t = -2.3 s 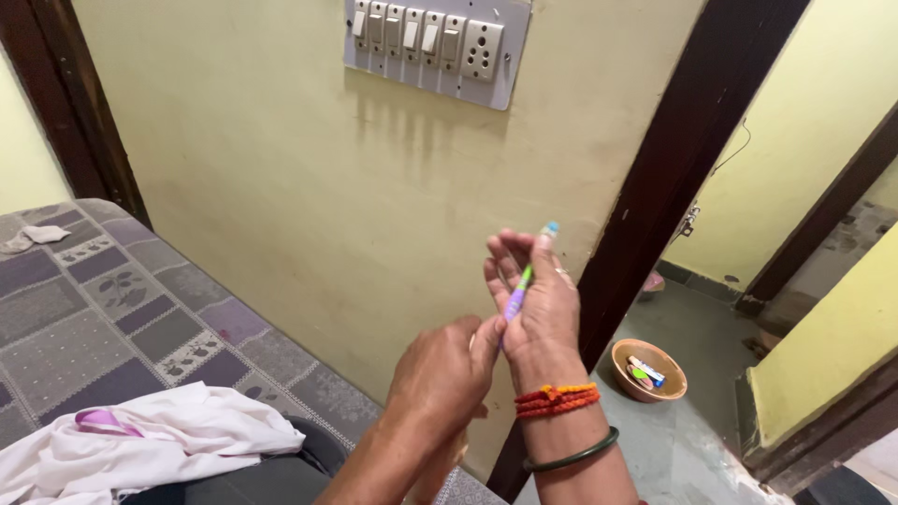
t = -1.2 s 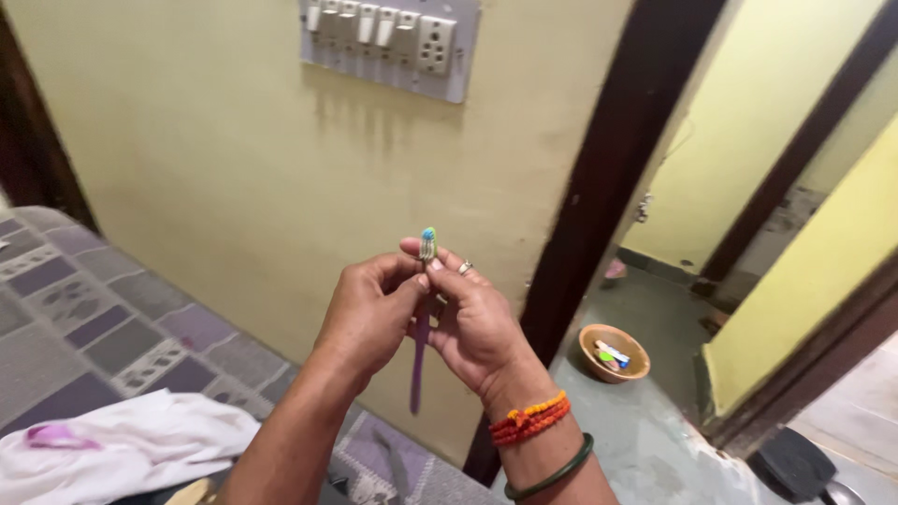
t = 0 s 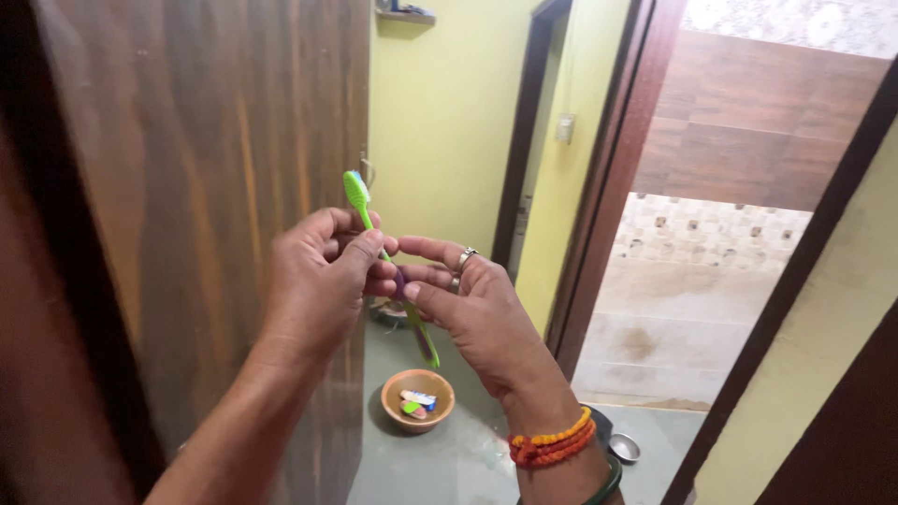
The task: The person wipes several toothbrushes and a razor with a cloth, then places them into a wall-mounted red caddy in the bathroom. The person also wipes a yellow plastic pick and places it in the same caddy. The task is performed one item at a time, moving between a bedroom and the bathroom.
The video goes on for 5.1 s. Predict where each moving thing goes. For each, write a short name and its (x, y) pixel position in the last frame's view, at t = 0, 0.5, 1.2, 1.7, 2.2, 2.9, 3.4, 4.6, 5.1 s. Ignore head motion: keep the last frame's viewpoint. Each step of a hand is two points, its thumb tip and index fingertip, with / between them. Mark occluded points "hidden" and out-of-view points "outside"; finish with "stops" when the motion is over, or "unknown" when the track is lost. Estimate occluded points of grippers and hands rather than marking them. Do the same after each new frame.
green and purple toothbrush: (394, 272) (436, 219) (524, 176) (599, 137) (660, 94) (769, 16) outside outside outside
left hand: (375, 230)/(381, 230) (423, 169)/(425, 174) (505, 147)/(508, 147) (579, 115)/(582, 114) (647, 80)/(653, 80) (845, 3)/outside outside outside outside
right hand: (411, 291)/(397, 250) (432, 212)/(431, 190) (509, 165)/(511, 156) (579, 133)/(585, 123) (638, 106)/(646, 89) (851, 18)/(868, 3) outside outside unknown

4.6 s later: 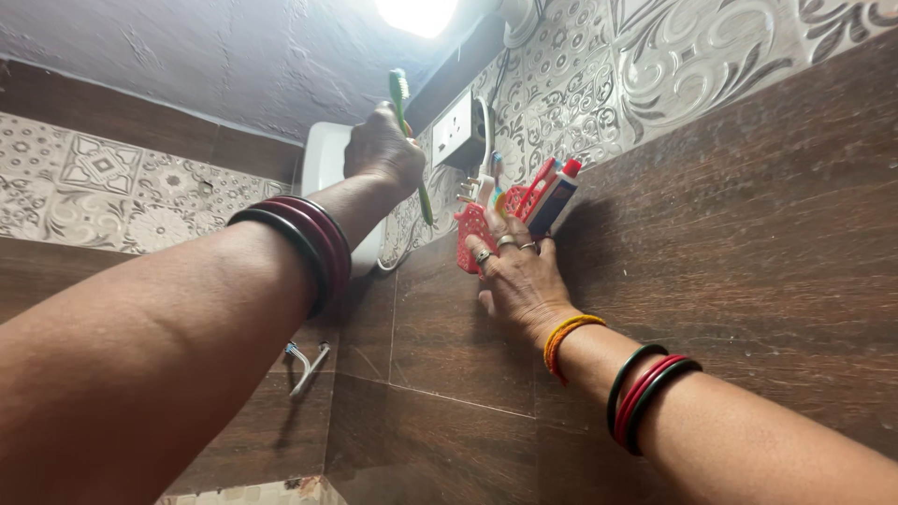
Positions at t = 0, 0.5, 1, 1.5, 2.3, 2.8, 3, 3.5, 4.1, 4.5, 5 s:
green and purple toothbrush: (413, 147) (428, 171) (484, 214) (488, 217) (497, 224) (497, 224) (497, 224) (497, 224) hidden hidden hidden
red plastic caddy: (491, 241) (476, 246) (481, 255) (485, 262) (489, 254) (470, 265) (452, 273) (452, 273) hidden hidden hidden
left hand: (410, 144)/(404, 136) (414, 149)/(405, 128) (474, 192)/(467, 186) (498, 214)/(492, 224) (482, 208)/(451, 198) (434, 214)/(387, 185) (391, 203)/(327, 163) (109, 108)/outside unknown
right hand: (486, 299)/(470, 235) (503, 240)/(474, 234) (507, 231)/(487, 220) (502, 230)/(493, 218) (516, 256)/(492, 219) (505, 265)/(489, 211) (463, 233)/(466, 171) (65, 162)/(116, 90) unknown

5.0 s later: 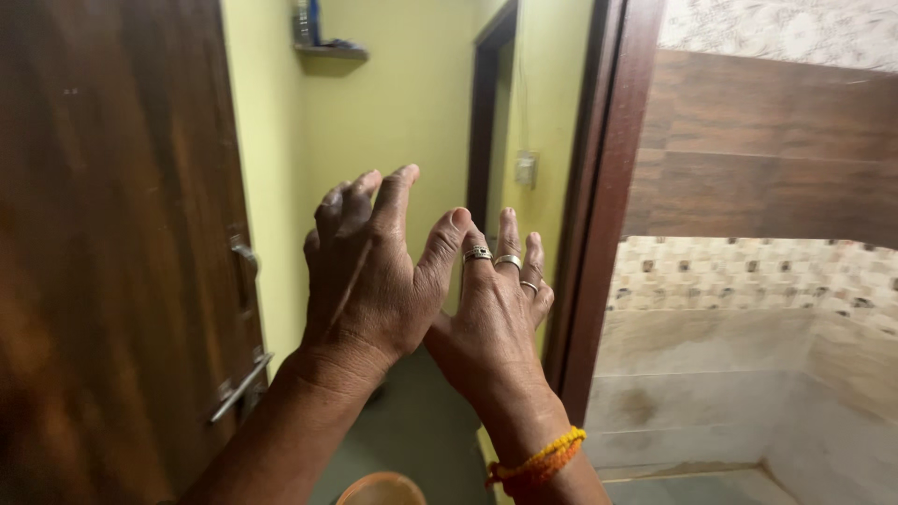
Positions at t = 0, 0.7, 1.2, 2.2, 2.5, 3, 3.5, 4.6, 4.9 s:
left hand: (462, 216)/(400, 169) (259, 326)/(149, 248) unknown
right hand: (414, 301)/(465, 212) (222, 429)/(274, 256) unknown

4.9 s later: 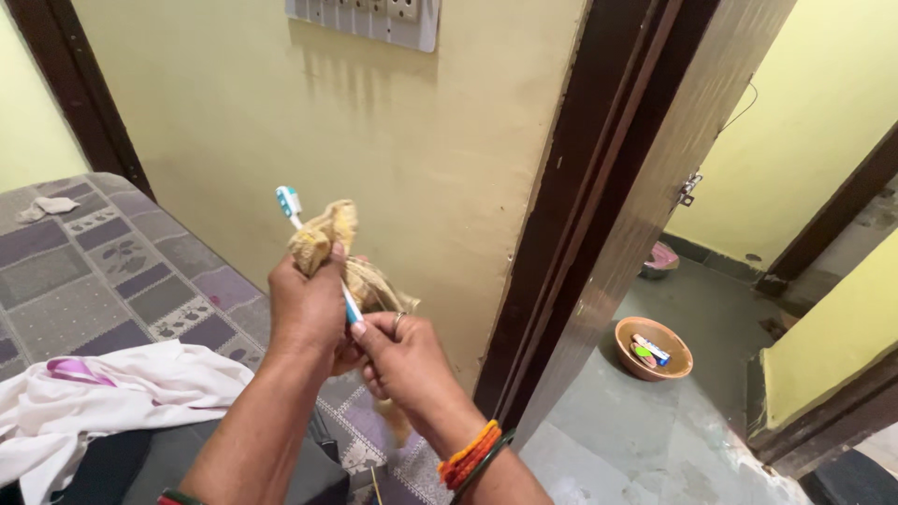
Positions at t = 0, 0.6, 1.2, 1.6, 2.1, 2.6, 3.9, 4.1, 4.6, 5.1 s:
white and teal toothbrush: (326, 267) (346, 254) (370, 291) (259, 335) (324, 354) (223, 268) (287, 267) (306, 270) (311, 254) (180, 332)
yellow cloth: (351, 274) (326, 385) (252, 337) (268, 262) (285, 319) (225, 322) (330, 421) (321, 411) (213, 454) (201, 473)
left hand: (338, 243)/(346, 242) (384, 286)/(376, 274) (307, 256)/(297, 234) (313, 189)/(326, 205) (355, 232)/(319, 212) (188, 184)/(225, 204) (365, 260)/(352, 263) (378, 278)/(371, 275) (254, 335)/(241, 327) (248, 311)/(230, 304)
right hand: (354, 324)/(343, 344) (392, 197)/(372, 218) (394, 228)/(377, 237) (313, 267)/(297, 282) (348, 281)/(326, 277) (331, 265)/(318, 277) (372, 258)/(350, 242) (380, 226)/(363, 235) (376, 219)/(370, 229) (291, 293)/(283, 292)

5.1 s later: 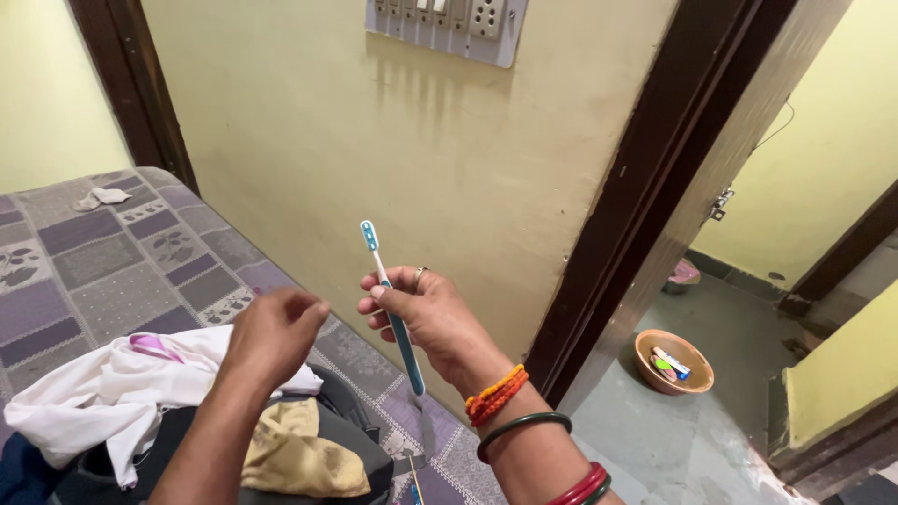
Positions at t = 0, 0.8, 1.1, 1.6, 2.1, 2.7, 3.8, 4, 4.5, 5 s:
white and teal toothbrush: (393, 309) (557, 254) (787, 230) outside outside outside outside outside hidden hidden
left hand: (325, 304)/(305, 297) (574, 207)/(574, 207) (830, 183)/(820, 180) outside outside outside outside outside unknown
right hand: (376, 289)/(366, 287) (566, 239)/(542, 237) (799, 220)/(769, 207) outside outside outside outside outside unknown

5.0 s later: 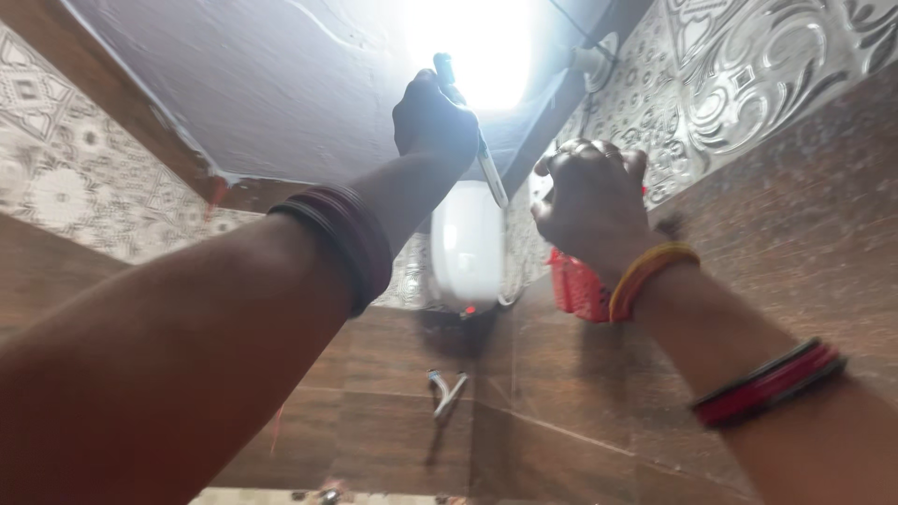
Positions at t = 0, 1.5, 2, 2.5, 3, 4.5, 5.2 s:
white and teal toothbrush: (474, 133) (539, 189) (557, 218) (549, 242) (559, 248) (536, 262) hidden
red plastic caddy: (582, 285) (602, 258) (611, 265) (614, 263) (615, 258) (583, 263) hidden
left hand: (454, 92)/(448, 97) (528, 166)/(522, 169) (568, 229)/(570, 237) (558, 237)/(558, 247) (568, 243)/(571, 259) (250, 181)/(226, 206) outside
right hand: (539, 210)/(545, 170) (588, 248)/(623, 164) (596, 236)/(620, 164) (606, 234)/(615, 222) (601, 236)/(619, 223) (249, 184)/(302, 132) outside

